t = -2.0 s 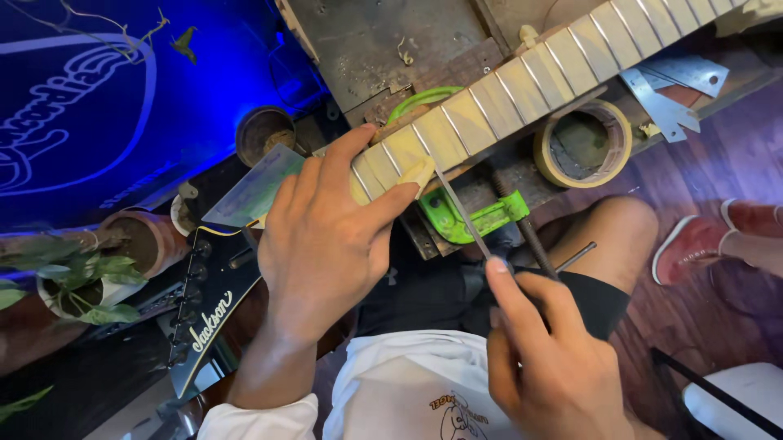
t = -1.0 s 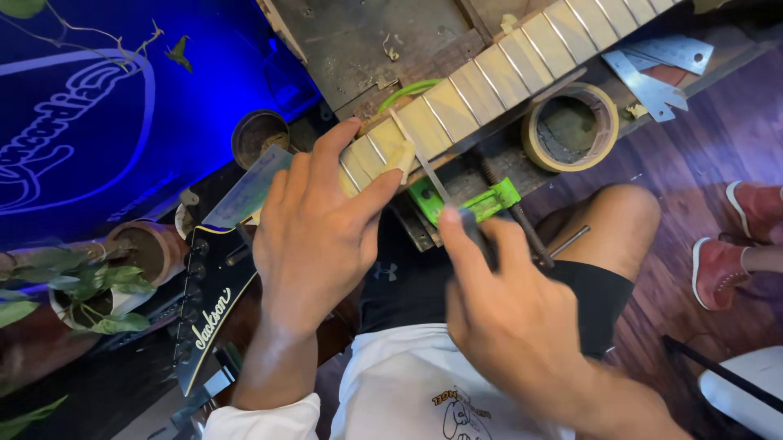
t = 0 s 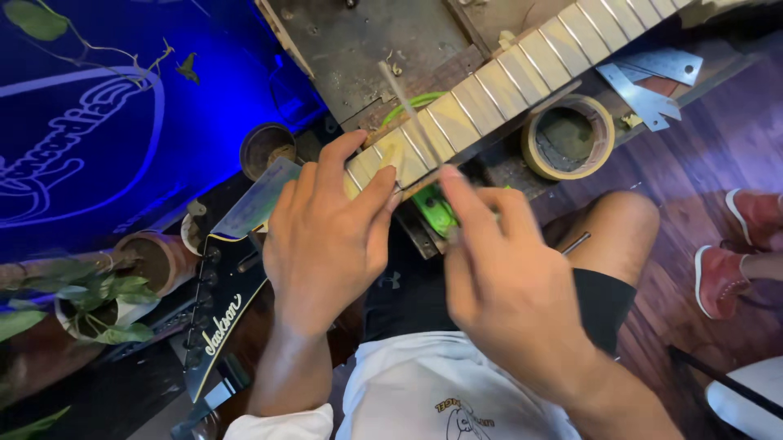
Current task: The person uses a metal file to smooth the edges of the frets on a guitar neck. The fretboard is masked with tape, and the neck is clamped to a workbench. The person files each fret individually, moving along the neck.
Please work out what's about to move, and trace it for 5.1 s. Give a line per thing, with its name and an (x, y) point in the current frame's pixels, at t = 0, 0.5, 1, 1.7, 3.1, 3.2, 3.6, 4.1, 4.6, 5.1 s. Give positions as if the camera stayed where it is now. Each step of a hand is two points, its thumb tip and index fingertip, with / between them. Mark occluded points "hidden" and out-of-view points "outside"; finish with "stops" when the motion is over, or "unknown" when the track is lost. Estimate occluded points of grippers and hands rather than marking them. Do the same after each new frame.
metal file with black and blue handle: (436, 156) (537, 234) (475, 249) (473, 243) (473, 221) (473, 225) (461, 212) (470, 181) (454, 205) (453, 191)
left hand: (393, 197)/(389, 176) (420, 236)/(410, 199) (403, 212)/(397, 193) (400, 198)/(402, 186) (400, 196)/(399, 196) (397, 197)/(402, 198) (398, 200)/(404, 196) (400, 199)/(400, 200) (422, 212)/(405, 197) (422, 207)/(399, 192)
right hand: (467, 238)/(458, 172) (554, 289)/(560, 243) (501, 300)/(495, 254) (498, 302)/(486, 255) (516, 270)/(506, 221) (520, 280)/(502, 234) (505, 275)/(487, 224) (517, 241)/(497, 194) (478, 263)/(467, 215) (491, 251)/(480, 202)

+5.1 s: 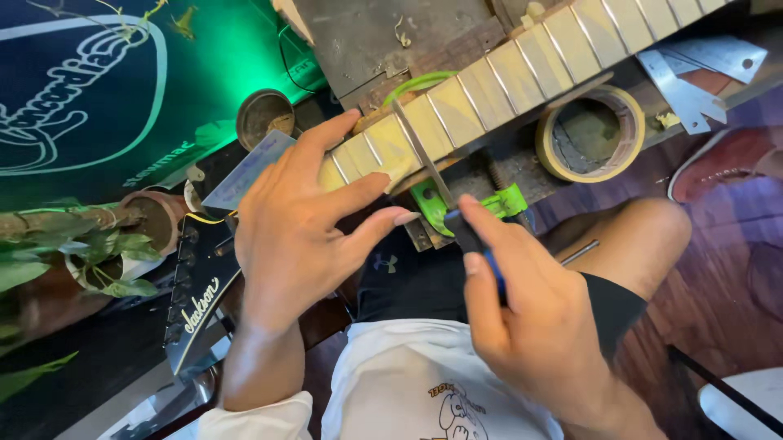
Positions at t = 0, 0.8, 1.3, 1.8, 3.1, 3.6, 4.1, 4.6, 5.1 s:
metal file with black and blue handle: (445, 196) (448, 209) (470, 248) (446, 200) (471, 252) (446, 206) (435, 180) (459, 226) (471, 243)
left hand: (409, 210)/(387, 191) (395, 188)/(388, 181) (401, 189)/(381, 182) (403, 188)/(377, 180) (397, 195)/(395, 194) (399, 194)/(398, 180) (398, 191)/(392, 180) (399, 191)/(386, 175) (396, 195)/(398, 182)
right hand: (480, 265)/(473, 210) (490, 287)/(479, 225) (505, 307)/(493, 248) (482, 263)/(472, 206) (508, 307)/(492, 252) (473, 267)/(458, 212) (480, 252)/(464, 191) (503, 294)/(486, 234) (508, 303)/(491, 248)

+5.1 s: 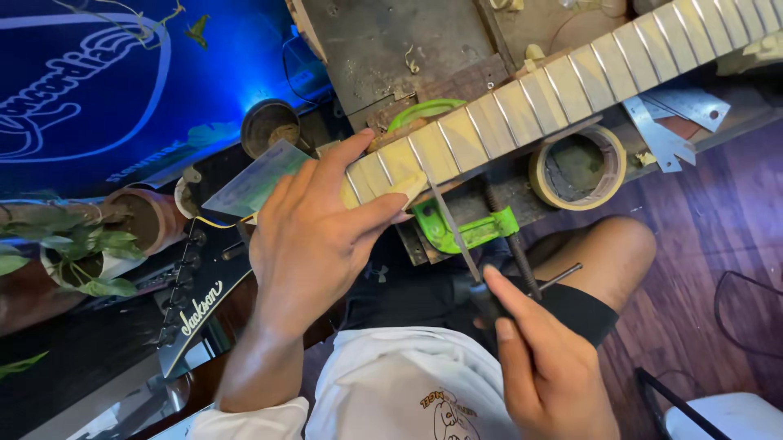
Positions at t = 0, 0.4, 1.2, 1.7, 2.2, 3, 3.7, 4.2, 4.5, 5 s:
metal file with black and blue handle: (470, 260) (480, 288) (505, 305) (496, 306) (472, 297) (461, 258) (451, 276) (449, 288) (444, 278) (440, 274)
left hand: (403, 212)/(405, 200) (404, 213)/(393, 195) (379, 208)/(366, 146) (381, 205)/(363, 152) (388, 206)/(373, 150) (388, 213)/(359, 158) (365, 219)/(360, 218) (359, 221)/(375, 213) (357, 215)/(373, 213) (353, 219)/(375, 207)
right hand: (502, 318)/(488, 266) (518, 341)/(505, 291) (535, 357)/(526, 308) (521, 364)/(515, 313) (498, 353)/(492, 300) (482, 324)/(484, 266) (464, 337)/(476, 285) (457, 350)/(453, 299) (456, 345)/(446, 298) (447, 341)/(442, 281)

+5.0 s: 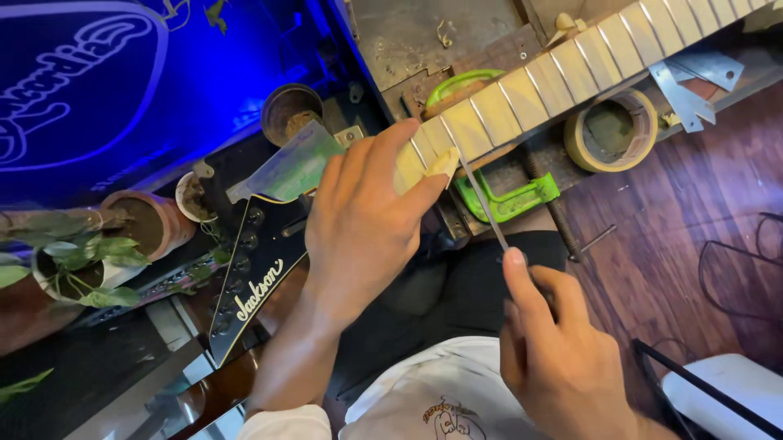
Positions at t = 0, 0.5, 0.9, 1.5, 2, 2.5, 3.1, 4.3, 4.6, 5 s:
metal file with black and blue handle: (502, 241) (470, 189) (463, 176) (497, 230) (487, 220) (514, 221) (494, 229) (501, 239) (474, 189) (472, 152)
left hand: (413, 191)/(440, 176) (419, 188)/(435, 175) (423, 185)/(435, 172) (413, 191)/(439, 179) (423, 192)/(441, 182) (426, 186)/(435, 185) (419, 192)/(439, 181) (414, 188)/(436, 174) (421, 181)/(435, 173) (430, 178)/(428, 179)
right hand: (510, 306)/(509, 246) (486, 259)/(471, 194) (478, 250)/(468, 187) (511, 295)/(507, 241) (511, 285)/(488, 234) (532, 292)/(529, 240) (513, 304)/(503, 243) (514, 304)/(512, 243) (494, 269)/(488, 201) (496, 241)/(494, 164)

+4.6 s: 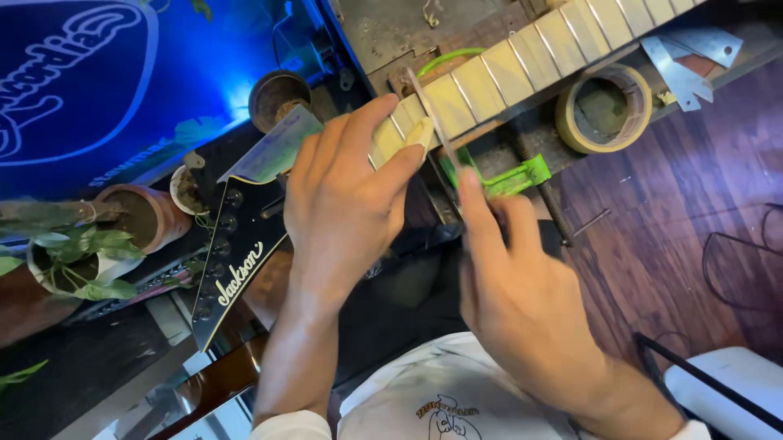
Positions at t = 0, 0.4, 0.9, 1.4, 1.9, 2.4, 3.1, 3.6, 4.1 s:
metal file with black and blue handle: (456, 165) (452, 125) (491, 206) (474, 180) (488, 208) (477, 185) (477, 192) (470, 162) (489, 212)
left hand: (401, 158)/(414, 148) (410, 154)/(407, 155) (407, 161)/(424, 157) (404, 164)/(423, 154) (402, 161)/(425, 154) (400, 170)/(423, 154) (394, 165)/(421, 155) (409, 162)/(425, 160) (405, 179)/(414, 161)
right hand: (479, 249)/(470, 177) (479, 218)/(474, 137) (530, 260)/(510, 209) (514, 242)/(488, 184) (525, 258)/(497, 202) (497, 242)/(484, 181) (496, 242)/(481, 184) (499, 222)/(483, 161) (517, 271)/(499, 212)

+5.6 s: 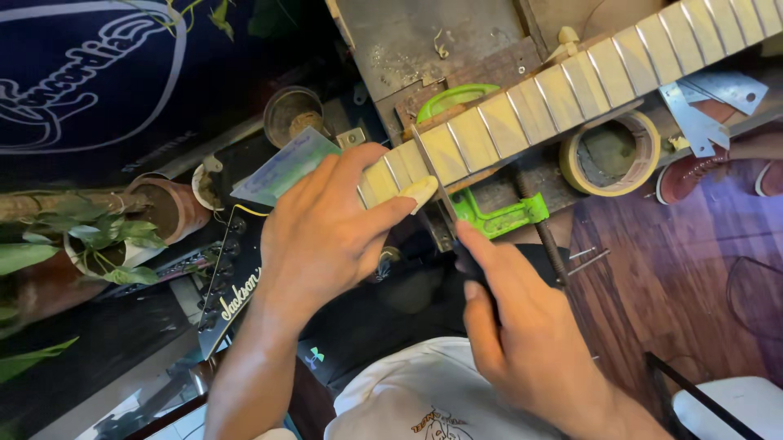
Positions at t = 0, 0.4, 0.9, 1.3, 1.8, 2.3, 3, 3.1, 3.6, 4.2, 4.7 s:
metal file with black and blue handle: (454, 220) (449, 206) (492, 235) (485, 209) (466, 168) (493, 237) (507, 233) (503, 237) (507, 239) (499, 219) (495, 220)
left hand: (390, 218)/(406, 206) (394, 212)/(408, 202) (440, 202)/(429, 179) (439, 203)/(429, 177) (439, 203)/(426, 175) (441, 203)/(427, 176) (451, 201)/(424, 151) (446, 200)/(431, 177) (443, 196)/(436, 185) (441, 198)/(436, 187) (437, 201)/(440, 186)
right hand: (478, 291)/(465, 232) (477, 272)/(462, 213) (502, 306)/(488, 237) (493, 287)/(483, 215) (482, 262)/(475, 190) (505, 309)/(494, 239) (545, 295)/(544, 230) (544, 301)/(535, 240) (546, 302)/(529, 247) (535, 283)/(517, 222) (529, 283)/(512, 228)

